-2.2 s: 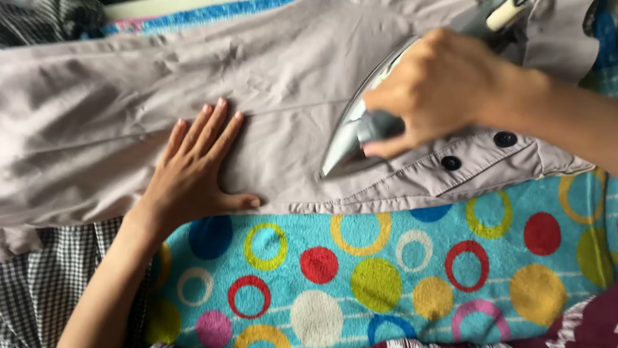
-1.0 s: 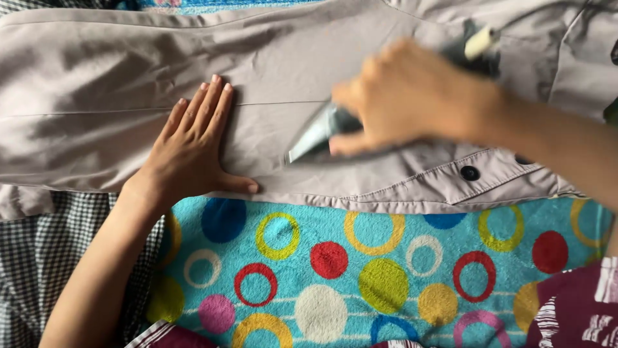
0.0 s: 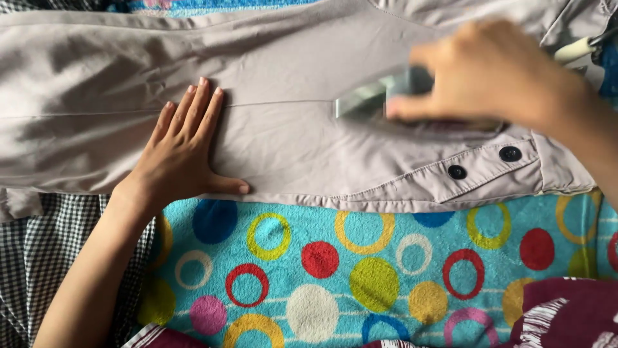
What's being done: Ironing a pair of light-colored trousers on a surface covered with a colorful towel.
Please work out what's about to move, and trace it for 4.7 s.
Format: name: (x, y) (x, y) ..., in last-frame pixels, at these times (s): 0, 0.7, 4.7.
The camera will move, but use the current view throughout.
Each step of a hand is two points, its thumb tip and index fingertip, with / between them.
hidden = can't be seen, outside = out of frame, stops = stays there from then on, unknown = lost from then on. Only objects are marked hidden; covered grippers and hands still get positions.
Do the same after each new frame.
grey corded clothes iron: (449, 92) (431, 66) (434, 62)
left hand: (246, 199)/(216, 93) (245, 199)/(217, 92) outside/(411, 323)
right hand: (394, 111)/(423, 73) (374, 58)/(420, 20) (379, 55)/(428, 18)

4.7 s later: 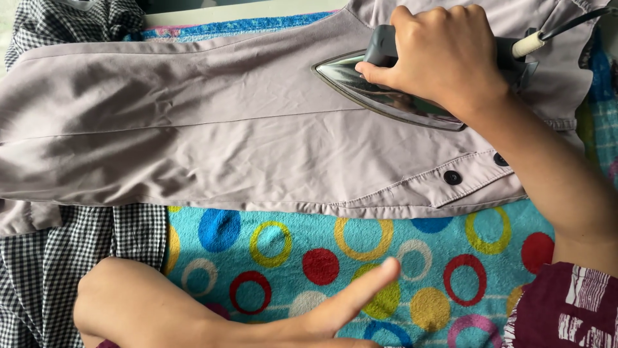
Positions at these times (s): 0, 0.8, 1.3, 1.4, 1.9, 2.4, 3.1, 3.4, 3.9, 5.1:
grey corded clothes iron: (417, 77) (417, 79) (419, 79) (419, 79) (419, 79) (420, 80) (420, 80) (420, 81) (422, 88) (342, 126)
left hand: outside/(398, 330) (348, 347)/(384, 295) (348, 336)/(355, 264) (318, 346)/(347, 312) outside outside outside outside (321, 194)/(319, 189) (210, 102)/(205, 78)
right hand: (365, 72)/(408, 37) (368, 71)/(409, 34) (367, 72)/(411, 36) (367, 74)/(412, 38) (369, 74)/(412, 40) (367, 75)/(413, 40) (367, 76)/(411, 39) (367, 75)/(412, 40) (364, 99)/(399, 64) (293, 159)/(319, 115)

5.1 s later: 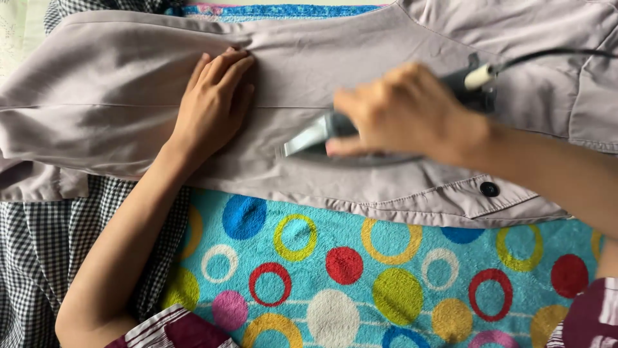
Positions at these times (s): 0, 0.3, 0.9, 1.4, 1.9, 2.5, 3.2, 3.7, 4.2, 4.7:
grey corded clothes iron: (388, 124) (373, 79) (355, 104) (422, 149) (433, 105) (456, 143) (391, 157) (370, 157) (387, 159) (320, 152)
left hand: (250, 86)/(249, 61) (245, 88)/(245, 50) (238, 90)/(244, 54) (239, 87)/(245, 53) (239, 88)/(245, 54) (238, 87)/(245, 52) (235, 87)/(243, 52) (236, 88)/(242, 56) (232, 85)/(237, 57) (214, 72)/(224, 54)
right hand: (332, 153)/(365, 110) (320, 87)/(355, 46) (296, 121)/(328, 79) (370, 178)/(400, 138) (380, 121)/(419, 83) (412, 172)/(435, 136) (340, 181)/(367, 140) (319, 187)/(350, 151) (340, 190)/(370, 148) (272, 178)/(303, 142)

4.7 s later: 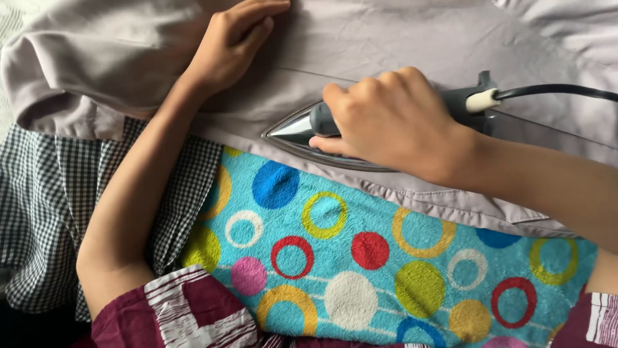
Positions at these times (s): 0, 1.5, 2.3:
grey corded clothes iron: (377, 126) (399, 34) (373, 29)
left hand: (271, 23)/(285, 4) (374, 163)/(403, 122) (372, 163)/(403, 123)
right hand: (319, 146)/(361, 113) (346, 22)/outside (324, 13)/(358, 26)

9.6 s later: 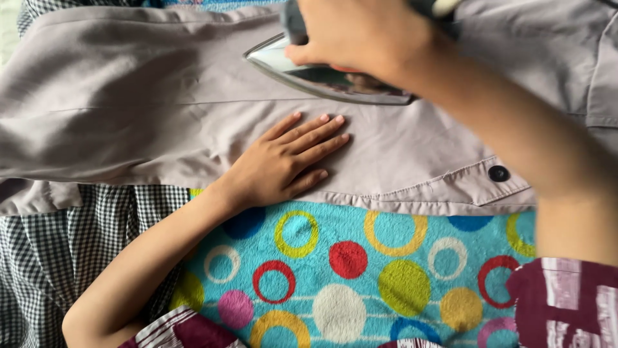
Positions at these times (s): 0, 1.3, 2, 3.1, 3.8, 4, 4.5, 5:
grey corded clothes iron: (350, 55) (320, 53) (320, 53) (321, 52) (321, 51) (328, 52) (458, 51) (352, 50)
right hand: (287, 45)/(320, 15) (265, 46)/(292, 11) (264, 44)/(298, 18) (265, 43)/(300, 18) (264, 46)/(296, 19) (269, 47)/(296, 10) (397, 56)/(419, 55) (294, 51)/(326, 23)

